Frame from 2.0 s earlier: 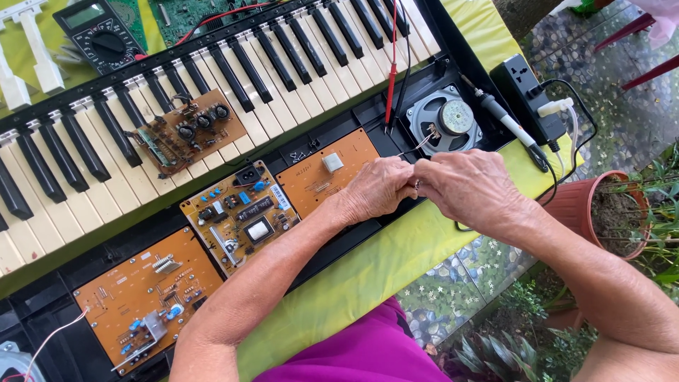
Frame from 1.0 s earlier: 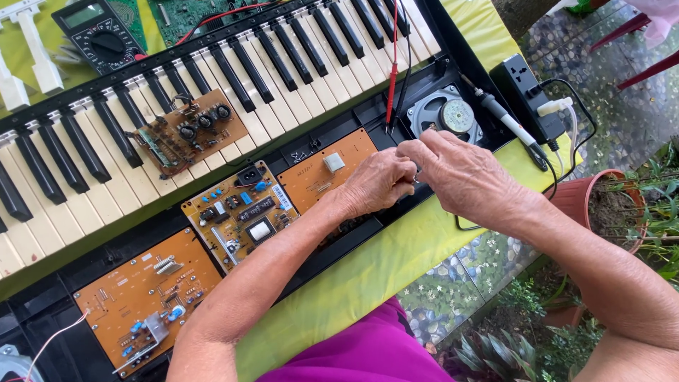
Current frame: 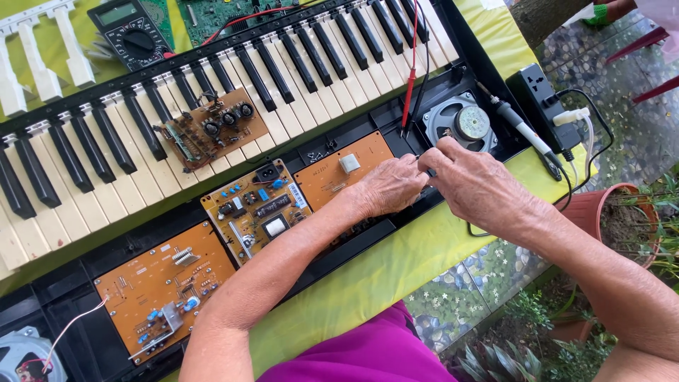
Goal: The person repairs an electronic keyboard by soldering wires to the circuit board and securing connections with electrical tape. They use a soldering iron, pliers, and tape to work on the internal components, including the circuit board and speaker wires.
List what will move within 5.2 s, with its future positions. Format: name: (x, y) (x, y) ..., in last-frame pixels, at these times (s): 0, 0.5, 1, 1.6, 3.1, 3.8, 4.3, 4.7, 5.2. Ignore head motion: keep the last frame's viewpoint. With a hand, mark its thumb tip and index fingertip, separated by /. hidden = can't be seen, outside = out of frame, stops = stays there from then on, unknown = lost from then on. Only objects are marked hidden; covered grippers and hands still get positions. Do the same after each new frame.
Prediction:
clear-handled tester screwdriver: (430, 173) (430, 175) (454, 186) (457, 189) (432, 187) stops
right hand: (429, 180)/(430, 167) (432, 179)/(432, 169) (467, 178)/(467, 165) (466, 183)/(466, 168) (446, 182)/(446, 168) (446, 183)/(447, 170) (443, 180)/(443, 171) (440, 181)/(447, 164) (427, 187)/(431, 173)

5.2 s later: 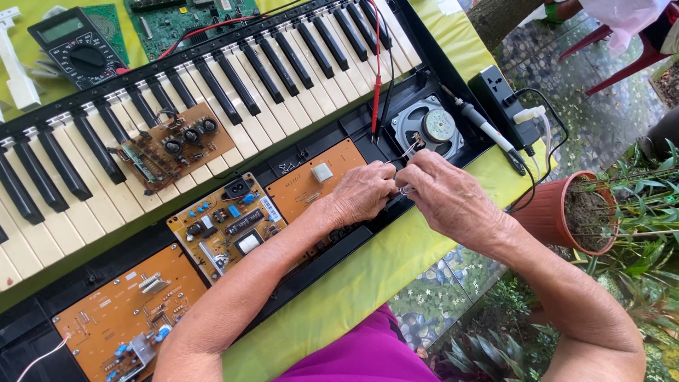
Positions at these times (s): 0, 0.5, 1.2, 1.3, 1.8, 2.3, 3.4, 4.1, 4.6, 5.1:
clear-handled tester screwdriver: (403, 190) (401, 184) (400, 190) (401, 190) (425, 195) (382, 186) (309, 280) (337, 322) (324, 320) (340, 314)
left hand: (386, 198)/(386, 196) (387, 199)/(385, 197) (387, 195)/(392, 188) (387, 195)/(392, 189) (391, 194)/(397, 192) (363, 194)/(372, 202) (289, 290)/(300, 286) (320, 320)/(322, 313) (306, 321)/(309, 313) (319, 315)/(325, 304)
right hand: (400, 193)/(403, 179) (399, 185)/(399, 172) (402, 190)/(401, 187) (405, 189)/(403, 185) (432, 188)/(434, 176) (396, 193)/(403, 170) (386, 195)/(400, 194) (330, 175)/(334, 176) (291, 159)/(296, 158) (348, 329)/(318, 308)

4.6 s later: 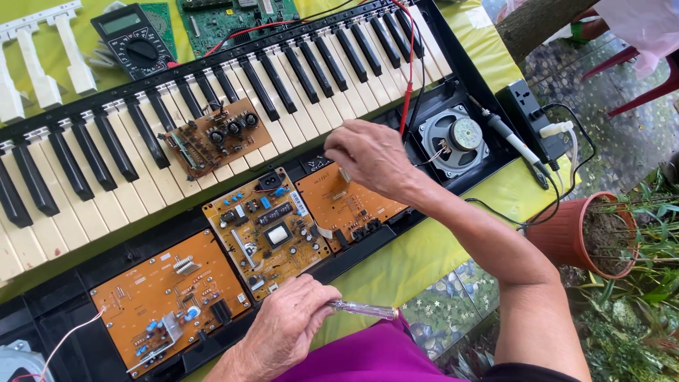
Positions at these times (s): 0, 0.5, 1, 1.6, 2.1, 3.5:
clear-handled tester screwdriver: (352, 307) (371, 299) (381, 288) (470, 245) (503, 248) (421, 159)
left hand: (335, 305)/(338, 298) (350, 299)/(355, 290) (356, 295)/(362, 286) (317, 300)/(316, 280) (310, 302)/(310, 290) (307, 304)/(314, 292)
right hand: (327, 152)/(331, 151) (379, 313)/(351, 291) (372, 314)/(356, 296) (480, 256)/(462, 247) (508, 252)/(497, 243) (415, 158)/(415, 155)

